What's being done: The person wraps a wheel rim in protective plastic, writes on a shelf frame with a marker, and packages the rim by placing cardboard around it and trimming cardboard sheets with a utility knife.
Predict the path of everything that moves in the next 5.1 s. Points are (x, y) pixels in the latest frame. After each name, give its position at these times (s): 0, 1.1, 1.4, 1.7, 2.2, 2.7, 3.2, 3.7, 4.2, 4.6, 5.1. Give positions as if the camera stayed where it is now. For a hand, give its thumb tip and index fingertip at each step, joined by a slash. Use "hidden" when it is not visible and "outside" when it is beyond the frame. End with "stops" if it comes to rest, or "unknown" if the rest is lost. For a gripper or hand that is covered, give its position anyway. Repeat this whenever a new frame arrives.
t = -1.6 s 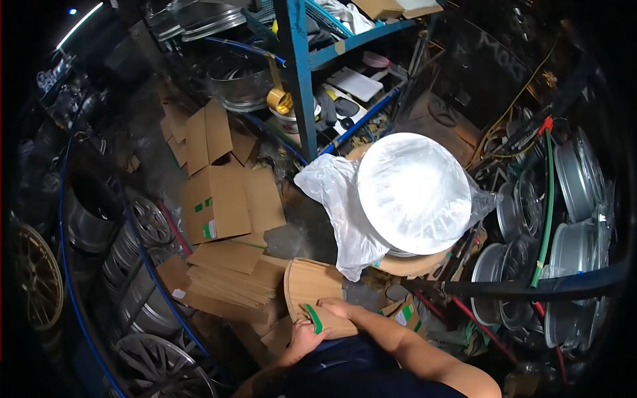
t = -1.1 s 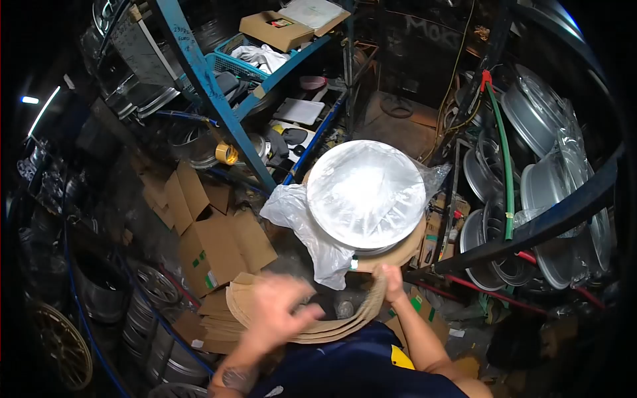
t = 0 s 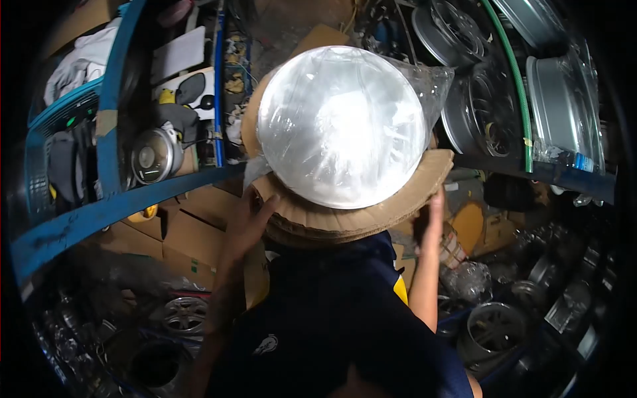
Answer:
long creased cardboard strip: (343, 223) (346, 223) (337, 224) (338, 221) (345, 222) (355, 222) (365, 224) (375, 206) (368, 201) (342, 211) (355, 214)
left hand: (273, 193)/(261, 182) (241, 112)/(231, 108) (297, 200)/(280, 177) (265, 168)/(248, 141) (353, 232)/(349, 220) (344, 223)/(345, 216) (345, 222)/(343, 216) (252, 62)/(241, 79) (259, 58)/(253, 75) (265, 58)/(265, 69) (267, 61)/(275, 65)
right hand: (439, 195)/(429, 181) (448, 154)/(461, 136) (422, 182)/(444, 160) (431, 168)/(448, 153) (448, 180)/(443, 167) (447, 175)/(461, 156) (454, 82)/(450, 73) (375, 31)/(363, 25) (343, 23)/(331, 24) (435, 66)/(414, 60) (439, 77)/(427, 71)

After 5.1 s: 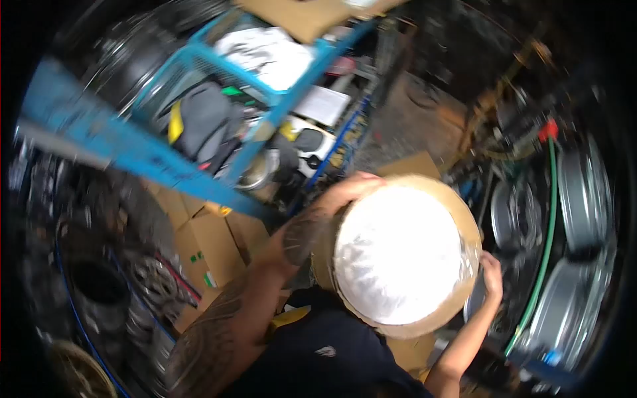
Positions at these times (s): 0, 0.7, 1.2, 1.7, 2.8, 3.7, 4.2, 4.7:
roll of tan packing tape: (219, 209) (219, 209) (173, 220) (368, 157) (385, 146) (374, 184) (409, 220) (405, 240)
left hand: (384, 181)/(386, 186) (225, 231)/(223, 222) (175, 213)/(168, 216) (353, 136)/(344, 139) (369, 94)/(362, 91) (428, 115)/(422, 85) (435, 142)/(429, 106) (438, 203)/(431, 136)
right hand: (483, 256)/(478, 247) (389, 169)/(392, 170) (385, 168)/(389, 169) (379, 170)/(377, 151) (397, 143)/(394, 134) (384, 184)/(384, 143) (404, 194)/(395, 196) (415, 203)/(399, 213)

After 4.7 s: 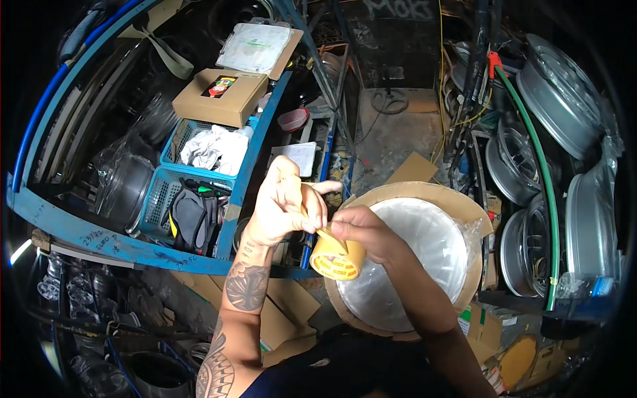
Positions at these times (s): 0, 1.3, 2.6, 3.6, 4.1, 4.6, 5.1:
long creased cardboard strip: (378, 333) (378, 333) (381, 319) (371, 333) (366, 328) (373, 330) (373, 330)
roll of tan packing tape: (336, 259) (345, 188) (385, 180) (454, 327) (375, 345) (367, 342) (367, 342)
left hand: (316, 225)/(291, 179) (273, 146)/(263, 143) (341, 234)/(347, 224) (341, 309)/(349, 303) (362, 319)/(364, 312) (157, 309)/(134, 268) unknown
right hand: (334, 226)/(329, 239) (346, 195)/(354, 164) (388, 172)/(383, 170) (450, 326)/(459, 314) (383, 346)/(386, 347) outside/(466, 381) unknown

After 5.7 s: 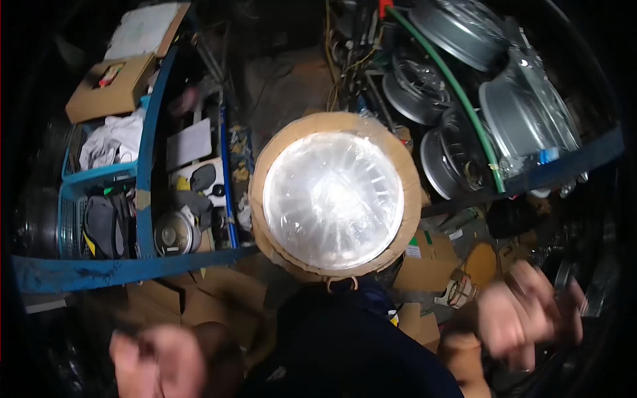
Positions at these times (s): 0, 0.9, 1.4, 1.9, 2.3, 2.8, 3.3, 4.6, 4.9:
long creased cardboard strip: (336, 273) (336, 273) (336, 273) (343, 271) (341, 271) (342, 281) (320, 289) stops
roll of tan packing tape: (341, 285) (230, 202) (327, 173) (414, 152) (388, 270) (363, 309) (351, 304) (276, 293) hidden
left hand: (173, 373)/(154, 375) (233, 202)/(227, 200) (242, 172)/(251, 170) (268, 242)/(275, 241) (305, 256)/(317, 248) (343, 268)/(348, 256) (353, 317)/(343, 295) (299, 281)/(299, 278) (306, 288)/(303, 278)
right hand: (524, 341)/(540, 331) (364, 286)/(371, 279) (240, 169)/(232, 162) (413, 153)/(406, 148) (390, 262)/(386, 250) (368, 296)/(370, 281) (351, 290)/(364, 265) (147, 207)/(137, 201) (106, 214)/(104, 204)

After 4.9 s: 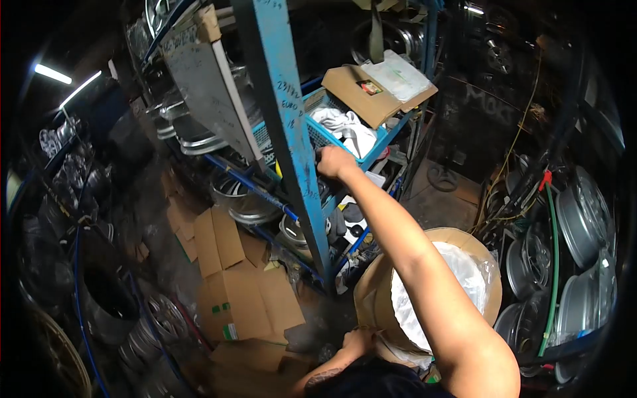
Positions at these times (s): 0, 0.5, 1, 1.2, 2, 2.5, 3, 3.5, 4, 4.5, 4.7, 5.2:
roll of tan packing tape: hidden hidden hidden hidden (357, 330) (355, 332) (353, 332) (352, 333) (313, 312) (266, 223) (264, 222) (268, 216)
red and black utility knife: hidden hidden (361, 162) (387, 186) (388, 386) (395, 371) (398, 397) (379, 358) (365, 337) (344, 345) (387, 357) (409, 397)
left hand: (373, 337)/(377, 330) (376, 330)/(380, 325) (376, 327)/(378, 324) (377, 329)/(378, 327) (372, 330)/(368, 325) (367, 332)/(364, 328) (367, 332)/(363, 327) (364, 333)/(361, 330) (319, 308)/(319, 310) (265, 194)/(268, 206) (266, 189)/(271, 201) (174, 369)/(144, 276)
right hand: (320, 163)/(319, 156) (333, 177)/(318, 163) (357, 160)/(355, 140) (409, 192)/(415, 173) outside/(377, 394) (391, 383)/(395, 376) (405, 391)/(403, 387) (376, 369)/(385, 357) (366, 346)/(372, 343) (346, 351)/(351, 348) (384, 366)/(383, 365) unknown

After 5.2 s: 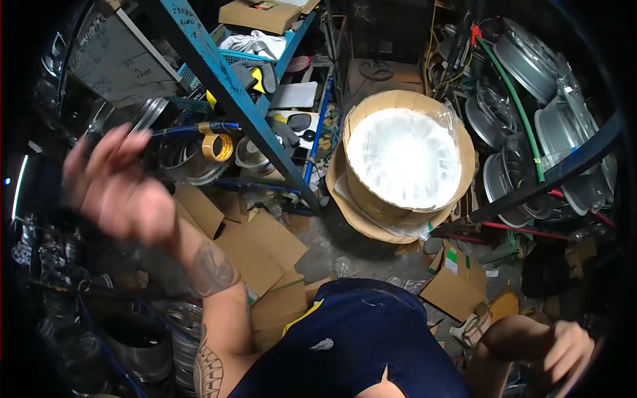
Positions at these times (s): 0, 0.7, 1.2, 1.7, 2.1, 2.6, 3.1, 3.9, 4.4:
red and black utility knife: (429, 242) (549, 307) (315, 138) (284, 112) hidden hidden hidden hidden hidden
stack of flat cardboard sheets: (279, 313) (279, 313) (279, 313) (279, 313) (271, 335) (274, 329) (275, 328) (274, 328) (263, 324)

